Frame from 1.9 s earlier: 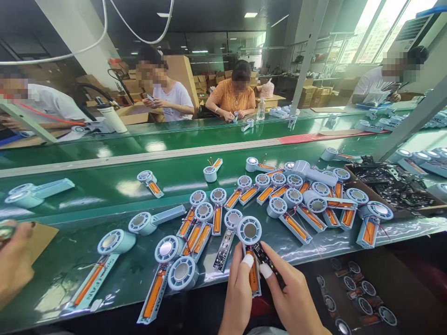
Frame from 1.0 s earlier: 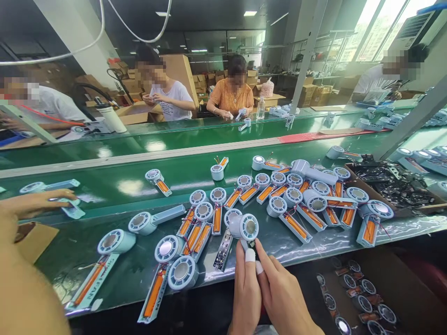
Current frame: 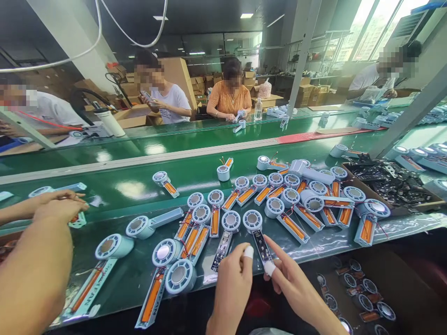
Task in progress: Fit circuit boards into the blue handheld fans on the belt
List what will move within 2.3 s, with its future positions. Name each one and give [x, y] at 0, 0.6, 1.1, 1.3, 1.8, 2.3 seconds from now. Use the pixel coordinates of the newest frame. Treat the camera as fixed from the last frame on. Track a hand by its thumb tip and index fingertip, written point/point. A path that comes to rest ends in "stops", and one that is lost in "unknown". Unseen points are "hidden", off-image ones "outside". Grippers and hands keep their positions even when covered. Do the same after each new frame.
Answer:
black circuit board: [262, 248] [264, 244] [264, 243] [261, 244] [259, 240] [259, 239]
blue handheld fan with circuit board: [226, 237] [228, 235] [228, 235] [227, 234] [228, 234] [237, 234]
left hand: [247, 248]/[252, 246] [227, 260]/[227, 248] [227, 260]/[228, 246] [228, 258]/[229, 240] [228, 258]/[229, 241] [240, 263]/[239, 241]
right hand: [270, 262]/[264, 236] [273, 257]/[262, 243] [272, 258]/[263, 242] [270, 257]/[261, 237] [261, 254]/[258, 239] [266, 262]/[257, 243]

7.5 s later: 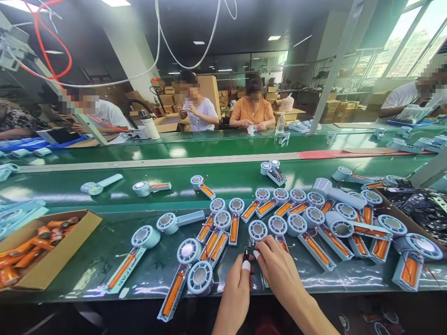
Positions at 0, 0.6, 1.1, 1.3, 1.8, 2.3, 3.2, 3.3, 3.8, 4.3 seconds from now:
black circuit board: [246, 257] [240, 258] [241, 262] [243, 263] [243, 265] [242, 266] [242, 263] [241, 264] [240, 269] [240, 271]
left hand: [248, 260]/[252, 259] [250, 254]/[250, 255] [251, 258]/[248, 264] [249, 259]/[251, 263] [248, 264]/[254, 264] [249, 263]/[255, 263] [236, 276]/[253, 257] [237, 276]/[251, 253] [241, 268]/[243, 258] [240, 274]/[247, 259]
right hand: [261, 252]/[254, 252] [261, 259]/[249, 257] [262, 258]/[253, 259] [262, 258]/[253, 259] [259, 255]/[251, 259] [257, 256]/[249, 261] [257, 254]/[251, 251] [256, 256]/[250, 254] [251, 259]/[249, 264] [257, 259]/[249, 262]

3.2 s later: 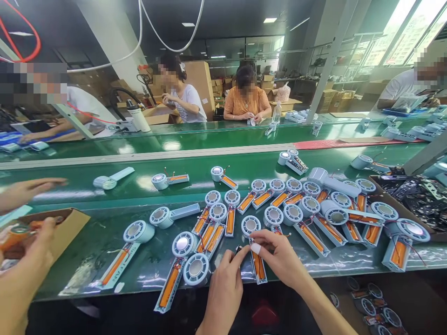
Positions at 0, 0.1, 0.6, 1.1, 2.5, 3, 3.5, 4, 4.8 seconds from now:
left hand: [233, 266]/[249, 247] [234, 266]/[247, 243] [238, 259]/[239, 249] [237, 264]/[244, 250] [243, 257]/[246, 250] [235, 263]/[240, 242] [232, 266]/[244, 241] [236, 260]/[241, 244] [239, 263]/[245, 246]
right hand: [253, 245]/[247, 242] [252, 246]/[246, 244] [247, 249]/[245, 254] [253, 249]/[246, 253] [250, 248]/[247, 252] [267, 262]/[253, 266] [252, 244]/[247, 246] [251, 247]/[243, 248] [253, 250]/[247, 257]

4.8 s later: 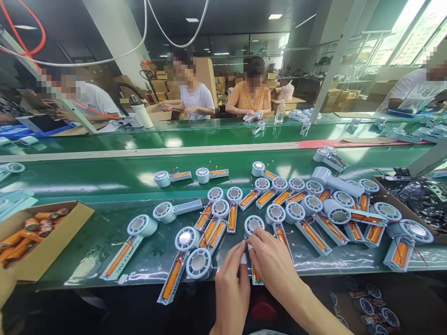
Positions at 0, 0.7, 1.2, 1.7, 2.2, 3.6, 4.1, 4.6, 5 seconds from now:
blue handheld fan: [255, 239] [255, 239] [256, 241] [253, 248] [249, 250] [253, 247] [253, 243] [248, 240] [252, 239]
black circuit board: hidden hidden [278, 271] [287, 268] [272, 277] [274, 268] [262, 258] [257, 264] [259, 259]
left hand: [241, 258]/[247, 242] [243, 251]/[253, 241] [259, 254]/[256, 245] [258, 252]/[257, 243] [249, 250]/[250, 251] [250, 250]/[253, 247] [254, 256]/[242, 244] [245, 246]/[245, 239] [248, 246]/[251, 244]
right hand: [255, 246]/[248, 253] [255, 242]/[244, 244] [258, 247]/[256, 246] [269, 249]/[268, 238] [267, 290]/[266, 282] [267, 273]/[261, 248] [266, 271]/[258, 245] [255, 288]/[252, 242] [257, 267]/[255, 244]

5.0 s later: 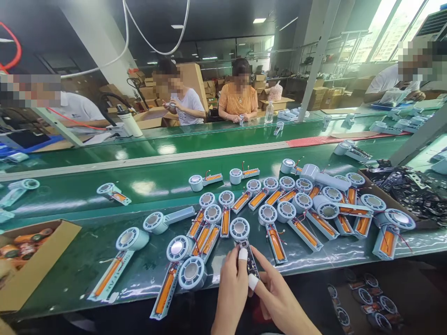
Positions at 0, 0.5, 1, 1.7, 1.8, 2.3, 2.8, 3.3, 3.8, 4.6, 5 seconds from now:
blue handheld fan: [243, 243] [241, 232] [237, 235] stops
black circuit board: [249, 263] [242, 252] [230, 250] stops
blue handheld fan: [272, 229] [272, 229] [272, 229] [272, 229] [270, 227] [270, 233] [271, 235] [272, 238] stops
black circuit board: hidden hidden hidden [249, 251] [249, 253] [248, 264] [256, 258] [250, 250] [254, 244] [251, 248] [257, 252]
left hand: [241, 251]/[244, 248] [237, 241]/[233, 236] [254, 256]/[258, 247] [257, 250]/[261, 249] [253, 251]/[258, 251] [248, 250]/[252, 249] [267, 253]/[251, 277] [257, 248]/[259, 253] [269, 241]/[266, 254] [261, 246]/[264, 248] [262, 250]/[270, 258]
right hand: [249, 272]/[248, 247] [321, 223]/[311, 218] [378, 178]/[386, 177] [269, 259]/[261, 266] [277, 242]/[262, 238] [270, 230]/[266, 230] [268, 242]/[264, 239] [270, 247]/[263, 247] [273, 246]/[259, 231] [271, 246]/[261, 247] [271, 244]/[264, 249]

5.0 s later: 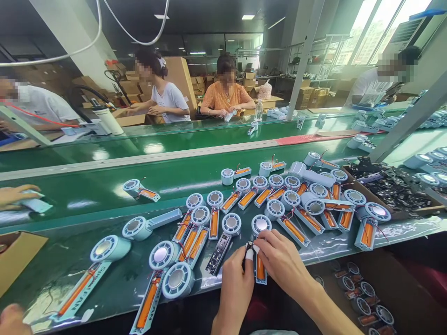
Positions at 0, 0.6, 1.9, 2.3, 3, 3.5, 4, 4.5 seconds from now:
black circuit board: [247, 253] [248, 250] [247, 247] [246, 248] [244, 253] [238, 256] [242, 253] hidden
left hand: [252, 251]/[260, 258] [244, 256]/[254, 265] [244, 259]/[256, 257] [249, 250]/[255, 254] [244, 258]/[249, 243] [246, 254]/[253, 244] [239, 256]/[247, 236] [238, 260]/[253, 241]
right hand: [261, 244]/[254, 249] [257, 248]/[251, 248] [260, 250]/[255, 251] [260, 252]/[248, 252] [260, 244]/[258, 251] [257, 243]/[248, 242] [273, 239]/[266, 231] [272, 249]/[265, 241]

